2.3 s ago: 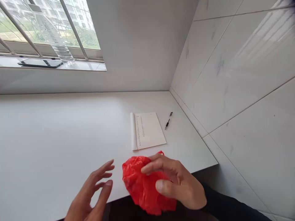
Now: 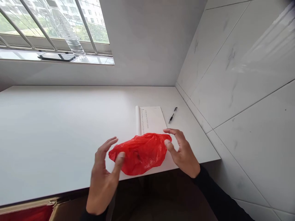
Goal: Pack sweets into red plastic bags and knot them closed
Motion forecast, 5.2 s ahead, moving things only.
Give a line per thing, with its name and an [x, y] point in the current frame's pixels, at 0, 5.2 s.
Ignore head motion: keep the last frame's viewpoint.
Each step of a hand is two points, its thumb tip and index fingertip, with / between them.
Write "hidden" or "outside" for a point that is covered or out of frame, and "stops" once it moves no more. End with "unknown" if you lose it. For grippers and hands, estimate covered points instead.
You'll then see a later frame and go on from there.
red plastic bag of sweets: [140, 154] [131, 176]
left hand: [124, 152]/[118, 140] [97, 188]/[88, 175]
right hand: [165, 141]/[164, 132] [181, 173]/[169, 157]

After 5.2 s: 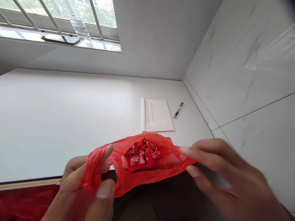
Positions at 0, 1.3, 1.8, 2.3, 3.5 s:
red plastic bag of sweets: [143, 163] [177, 149] [158, 147] [148, 144] [146, 146]
left hand: [108, 172]/[99, 158] [180, 143]/[185, 139] [168, 134]/[161, 152] [142, 114]/[148, 114] [117, 151]/[122, 134]

